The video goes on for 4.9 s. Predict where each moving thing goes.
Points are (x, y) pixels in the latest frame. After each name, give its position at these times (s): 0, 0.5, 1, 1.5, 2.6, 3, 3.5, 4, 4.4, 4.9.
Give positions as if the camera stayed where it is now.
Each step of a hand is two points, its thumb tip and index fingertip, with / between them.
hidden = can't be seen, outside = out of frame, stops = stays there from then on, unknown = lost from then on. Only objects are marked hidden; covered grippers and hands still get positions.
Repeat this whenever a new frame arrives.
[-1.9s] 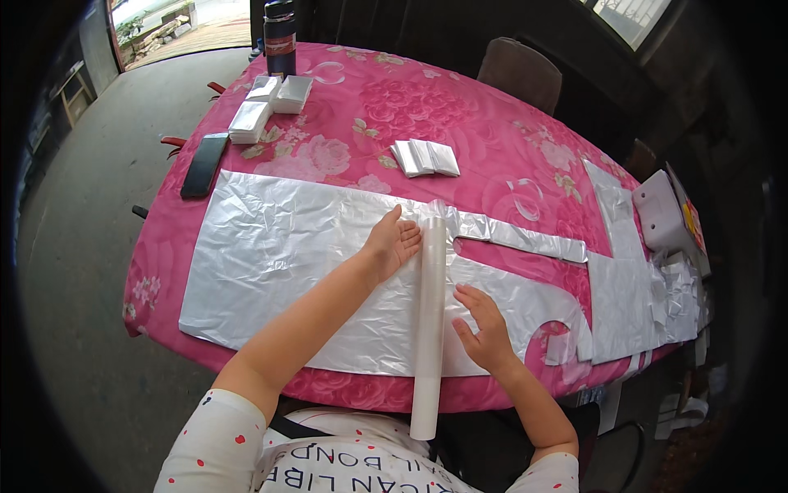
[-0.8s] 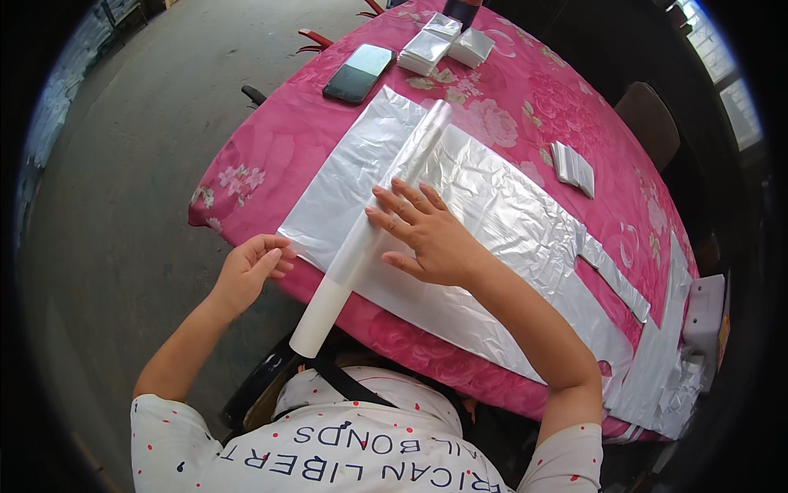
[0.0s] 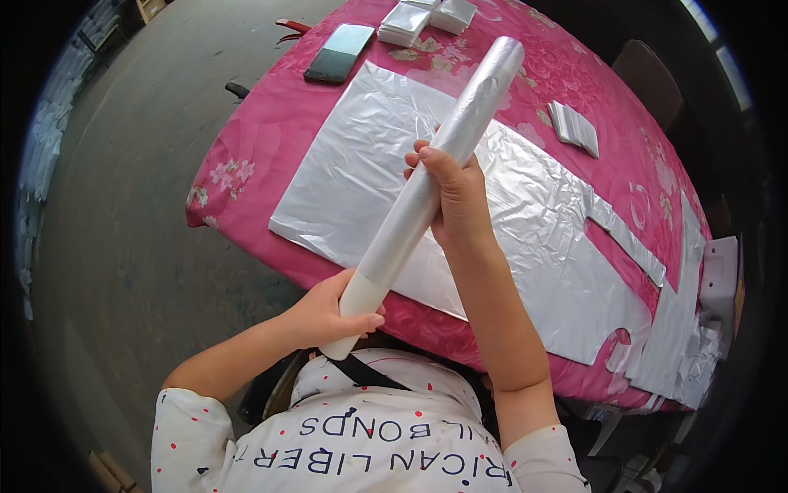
white plastic tube: (421, 200) (476, 243) (421, 288) (406, 299) (467, 300) (496, 277) (491, 288) (581, 264) (506, 265) (540, 192)
thin translucent plastic apron: (433, 179) (503, 226) (452, 273) (444, 279) (506, 255) (513, 251) (502, 249) (501, 259) (487, 276) (491, 290)
left hand: (377, 326)/(388, 299) (425, 353)/(437, 330) (383, 330)/(394, 341) (370, 343)/(380, 359) (438, 307)/(446, 279) (446, 347)/(477, 303) (461, 378)/(484, 329) (447, 365)/(485, 337) (451, 360)/(484, 352) (438, 367)/(468, 358)
right hand: (426, 148)/(431, 133) (505, 217)/(493, 185) (530, 215)/(522, 205) (517, 225)/(509, 228) (575, 215)/(570, 214) (560, 207)/(556, 206) (504, 309)/(511, 278) (578, 291)/(594, 264) (517, 280)/(515, 254) (517, 279)/(509, 253)

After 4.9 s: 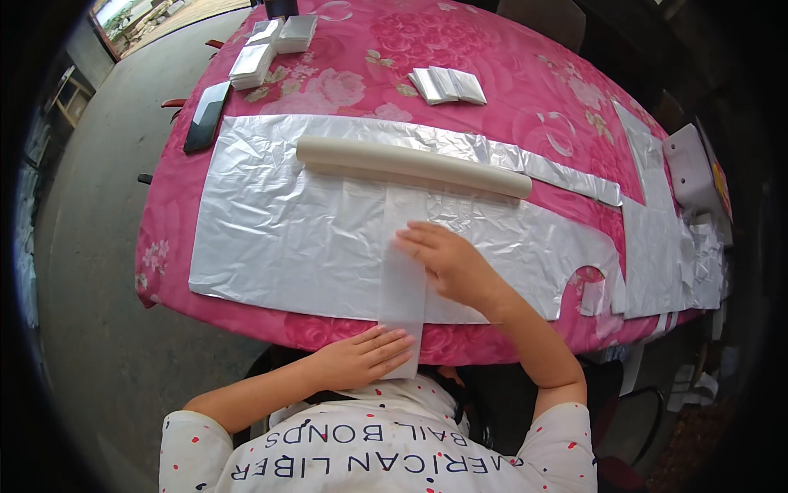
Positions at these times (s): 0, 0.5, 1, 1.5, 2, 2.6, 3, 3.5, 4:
thin translucent plastic apron: (403, 281) (408, 286) (409, 258) (409, 247) (410, 249) (409, 274) (405, 250) (412, 252) (415, 256)
left hand: (383, 371)/(409, 354) (381, 341)/(398, 307) (388, 274)/(375, 238) (409, 311)/(404, 258) (393, 295)/(404, 246) (385, 313)/(400, 284) (393, 268)/(365, 219) (417, 279)/(409, 222) (430, 293)/(410, 221)
right hand: (427, 261)/(401, 239) (418, 319)/(403, 299) (420, 278)/(422, 277) (418, 262)/(427, 279) (420, 281)/(412, 243) (428, 296)/(416, 285) (421, 259)/(425, 265) (419, 256)/(426, 264) (423, 275)/(438, 271)

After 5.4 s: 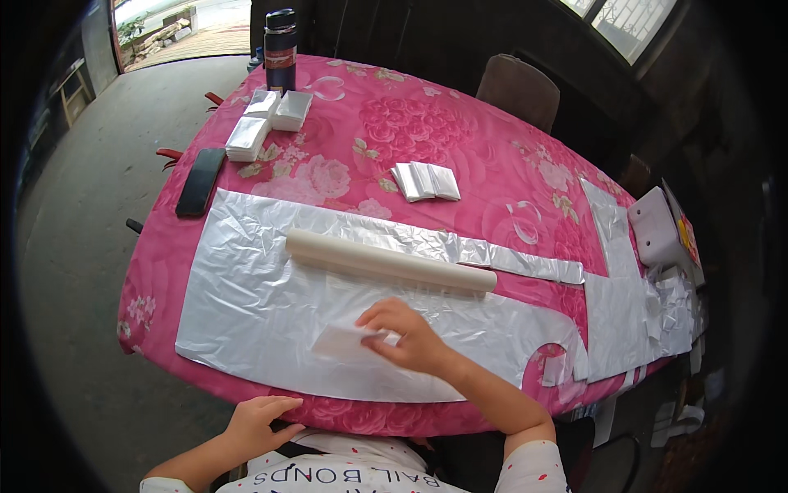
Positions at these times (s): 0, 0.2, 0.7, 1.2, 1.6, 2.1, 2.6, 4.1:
white plastic tube: (392, 264) (392, 264) (392, 264) (394, 293) (401, 330) (417, 343) (428, 348) (420, 344)
thin translucent plastic apron: (348, 341) (439, 196) (450, 181) (464, 183) stops
thin translucent plastic apron: (363, 297) (363, 297) (363, 297) (363, 297) (363, 297) (455, 328) (494, 349) (473, 349)
left hand: (303, 430)/(302, 404) (314, 437)/(318, 416) (307, 430)/(314, 415) (365, 404)/(375, 377) (416, 400)/(422, 356) (425, 414)/(433, 376) (435, 411)/(449, 372) (346, 341)/(351, 342)
right hand: (367, 340)/(372, 333) (446, 200)/(444, 206) (450, 190)/(461, 186) (436, 351)/(443, 323) (455, 356)/(459, 328) (559, 332)/(561, 326) (515, 354)/(521, 353) (580, 335)/(582, 331)

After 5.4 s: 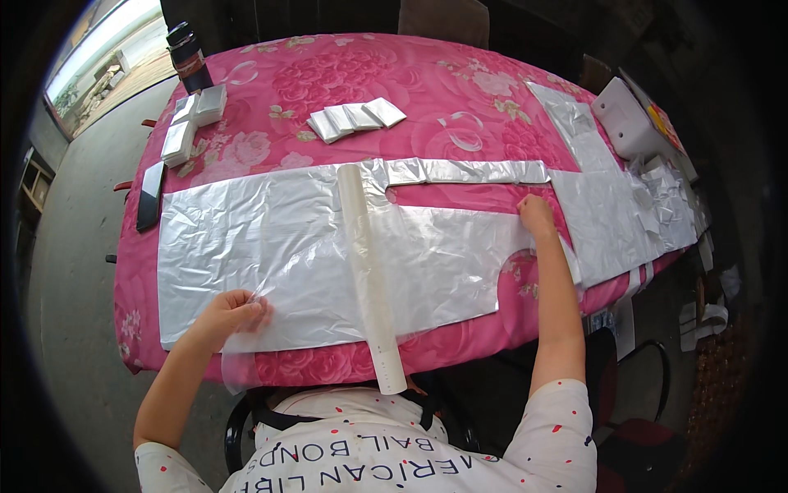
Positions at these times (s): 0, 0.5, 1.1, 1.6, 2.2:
right hand: (517, 204)/(522, 208) (539, 287)/(538, 285) (519, 208)/(522, 207) (522, 207)/(525, 211) (547, 207)/(546, 208)

